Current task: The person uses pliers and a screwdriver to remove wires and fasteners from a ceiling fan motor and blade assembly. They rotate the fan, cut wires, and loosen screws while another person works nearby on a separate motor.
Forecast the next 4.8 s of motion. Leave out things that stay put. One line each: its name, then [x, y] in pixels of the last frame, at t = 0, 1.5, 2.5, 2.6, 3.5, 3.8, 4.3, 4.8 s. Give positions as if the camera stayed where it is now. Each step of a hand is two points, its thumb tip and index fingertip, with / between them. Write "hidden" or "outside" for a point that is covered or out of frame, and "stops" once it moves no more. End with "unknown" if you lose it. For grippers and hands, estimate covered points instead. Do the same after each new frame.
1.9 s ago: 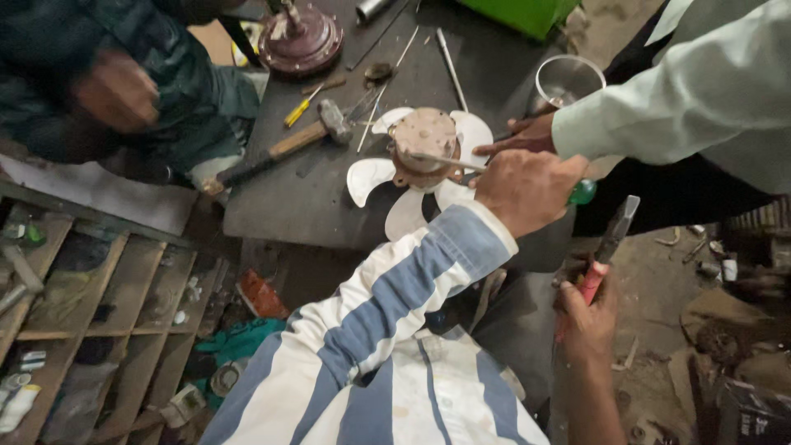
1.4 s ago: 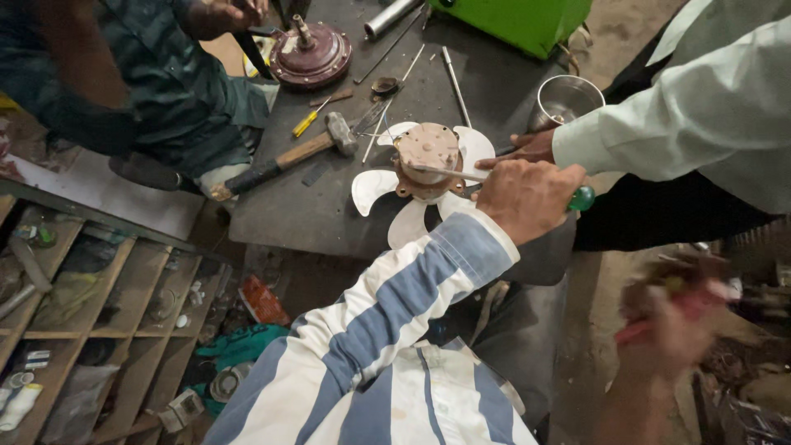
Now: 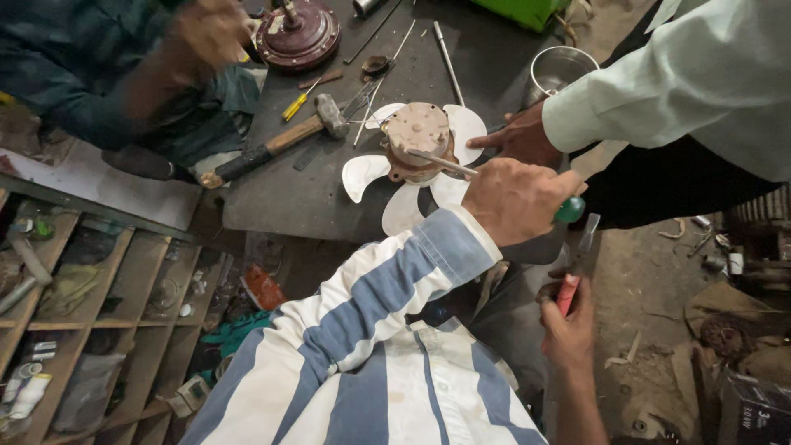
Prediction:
fan motor with white blades: [418, 146] [418, 146] [427, 144] [428, 144] [425, 188] [423, 189] [419, 188] [411, 187]
red-handled pliers: [573, 277] [524, 275] [479, 259] [480, 257] [466, 209] [471, 197] [474, 183] [477, 175]
green-handled screwdriver: [498, 182] [386, 203] [314, 165] stops
left hand: [571, 193]/[561, 190] [403, 194]/[393, 193] [407, 125]/[397, 104] [408, 129]/[396, 103] [417, 213]/[367, 135] [406, 223]/[348, 131] [396, 232]/[338, 137] [387, 258]/[327, 142]
right hand: [546, 297]/[556, 279] [514, 308]/[527, 277] [477, 304]/[483, 263] [475, 298]/[477, 259] [464, 223]/[460, 200] [452, 231]/[467, 182] [443, 237]/[473, 172] [436, 253]/[477, 161]

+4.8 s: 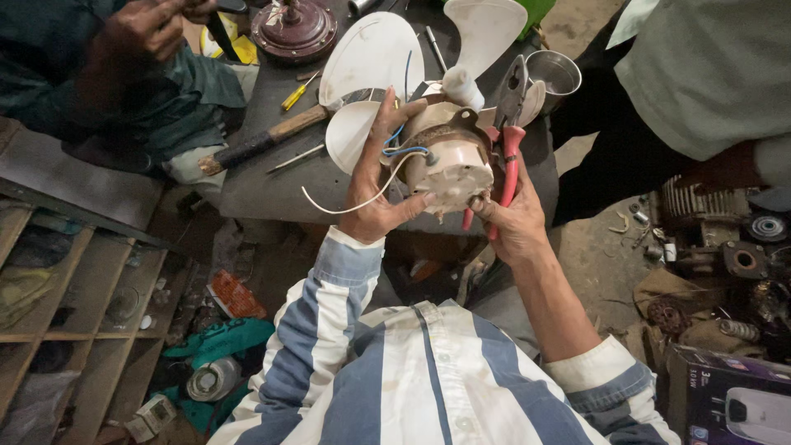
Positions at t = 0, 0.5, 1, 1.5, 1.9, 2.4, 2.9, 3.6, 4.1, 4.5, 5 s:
fan motor with white blades: [442, 151] [427, 149] [406, 140] [404, 142] [409, 145] [407, 148] [406, 154] [396, 156] [395, 163] [401, 165] [419, 149]
red-handled pliers: [503, 138] [496, 124] [477, 113] [470, 121] [469, 127] [461, 145] [458, 156] [439, 165] [435, 180] [442, 186] [468, 162]
left hand: [438, 202]/[386, 95] [412, 193]/[368, 89] [364, 164]/[365, 116] [363, 160]/[370, 128] [369, 160]/[373, 128] [378, 155]/[362, 129] [377, 150]/[374, 128] [351, 132]/[376, 129] [358, 126]/[380, 130] [370, 125]/[390, 132] [396, 124]/[410, 125]
right hand: [470, 206]/[496, 131] [452, 199]/[486, 119] [457, 166]/[480, 109] [461, 165]/[476, 114] [469, 161]/[473, 120] [465, 163]/[456, 140] [457, 168]/[456, 149] [439, 173]/[428, 162] [439, 183]/[435, 170] [447, 190]/[436, 175] [483, 152]/[473, 153]

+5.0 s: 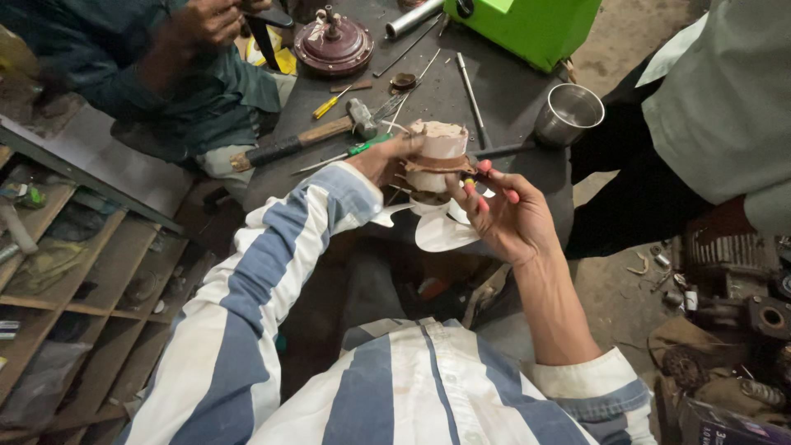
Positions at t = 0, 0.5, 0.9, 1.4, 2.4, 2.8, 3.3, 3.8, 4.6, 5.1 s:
fan motor with white blades: [436, 164] [440, 163] [445, 164] [441, 156] [446, 158] [446, 158] [453, 162] [444, 164] stops
red-handled pliers: [482, 182] [482, 168] [512, 162] [506, 168] [486, 188] stops
left hand: [416, 138]/[431, 141] [426, 144]/[424, 135] [427, 146]/[427, 129] [419, 141]/[421, 129] [353, 188]/[384, 171] [314, 140]/[348, 128] [433, 165]/[413, 108] [444, 185]/[421, 107] [426, 176]/[420, 112] [425, 182]/[419, 115]
right hand: [498, 174]/[489, 174] [512, 166]/[499, 167] [523, 206]/[532, 158] [428, 169]/[444, 116] [447, 165]/[457, 120] [449, 171]/[460, 124] [449, 178]/[460, 128] [433, 180]/[457, 126] [433, 185]/[466, 125] [434, 189]/[465, 130]

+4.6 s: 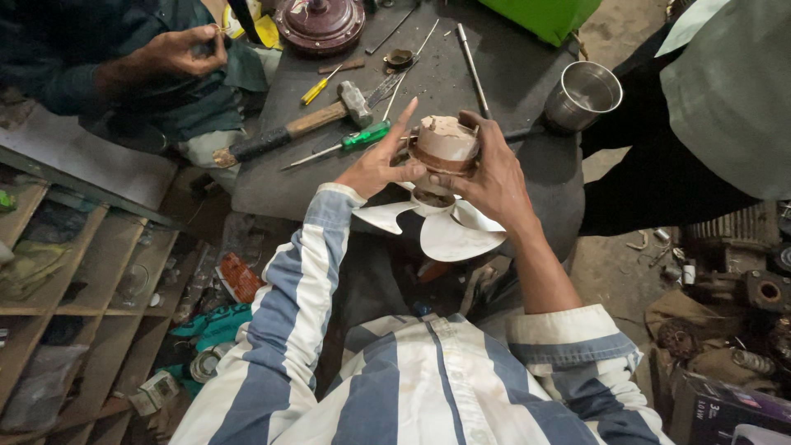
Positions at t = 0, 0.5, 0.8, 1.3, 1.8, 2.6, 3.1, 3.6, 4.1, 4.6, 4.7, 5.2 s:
fan motor with white blades: [442, 161] [444, 161] [443, 172] [431, 162] [435, 162] [435, 163] [433, 160] [437, 153] [436, 154] [436, 151] [436, 148] [432, 140]
red-handled pliers: [492, 217] [492, 217] [492, 217] [492, 217] [493, 188] [461, 193] [441, 155] [426, 162] [477, 169] [485, 264] [480, 261] [472, 232]
left hand: [422, 172]/[413, 98] [421, 178]/[412, 101] [433, 213]/[408, 117] [444, 213]/[390, 130] [449, 214]/[389, 136] [460, 189]/[381, 130] [460, 181]/[373, 127] [460, 176]/[373, 123] [442, 170]/[380, 116] [447, 152]/[407, 101] [447, 144]/[410, 96] [447, 123]/[407, 90]
right hand: [430, 181]/[465, 114] [431, 186]/[464, 119] [434, 208]/[456, 136] [449, 193]/[448, 123] [501, 215]/[519, 164] [512, 230]/[528, 174] [516, 199]/[522, 141] [504, 198]/[491, 145] [513, 223]/[522, 170] [497, 312]/[486, 297] [492, 312]/[474, 294] [487, 274]/[436, 239]

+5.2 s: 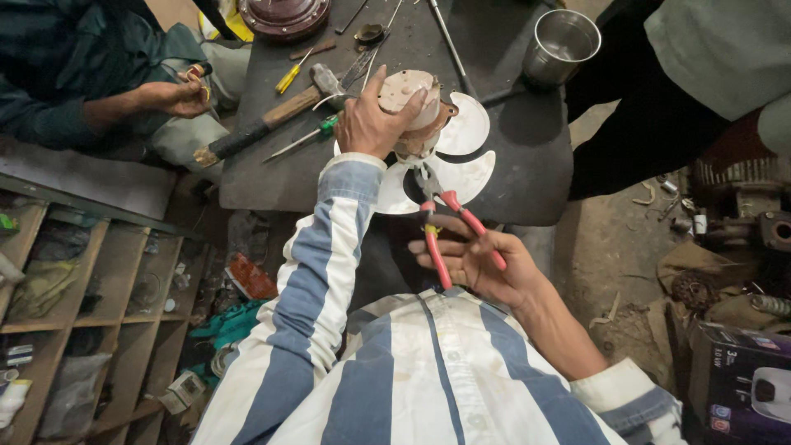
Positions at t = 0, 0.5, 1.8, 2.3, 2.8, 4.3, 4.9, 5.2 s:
red-handled pliers: [441, 209] [424, 204] [420, 211] [444, 208] [444, 207] [466, 223] [447, 201] [438, 201]
left hand: [426, 97]/[382, 68] [432, 109]/[382, 79] [448, 137]/[379, 88] [412, 237]/[395, 203] [428, 227]/[477, 232] [480, 237]/[493, 235] [406, 239]/[399, 257] [399, 241]/[384, 245]
right hand: [481, 249]/[428, 219] [452, 250]/[412, 208] [406, 261]/[400, 228] [439, 253]/[442, 243] [445, 243]/[440, 249] [483, 262]/[467, 248] [462, 248]/[454, 228] [445, 251]/[445, 229]

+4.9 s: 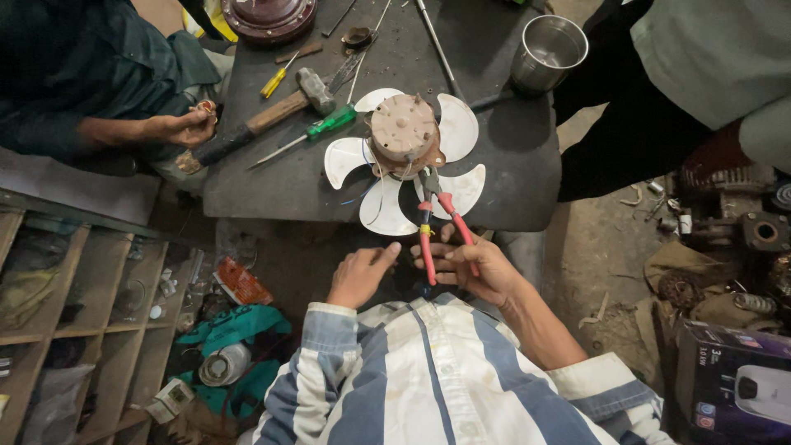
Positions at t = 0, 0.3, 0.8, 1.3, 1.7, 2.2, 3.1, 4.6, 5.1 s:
dark metal chisel rod: [488, 100] [488, 100] [488, 100] [488, 100] [488, 100] [488, 100] [488, 100] [504, 74] hidden
left hand: [396, 247]/[389, 265] [389, 249]/[374, 253] [380, 242]/[371, 257] [431, 151]/[402, 62] [433, 149]/[436, 65] [427, 152]/[442, 71] [434, 146]/[453, 76] [491, 73]/[507, 28] unknown
right hand: [452, 257]/[444, 236] [436, 260]/[435, 238] [430, 260]/[424, 242] [455, 261]/[427, 235] [468, 257]/[445, 235] [449, 273]/[433, 243] [438, 246]/[425, 246] [435, 246]/[413, 244] [435, 239]/[413, 235]

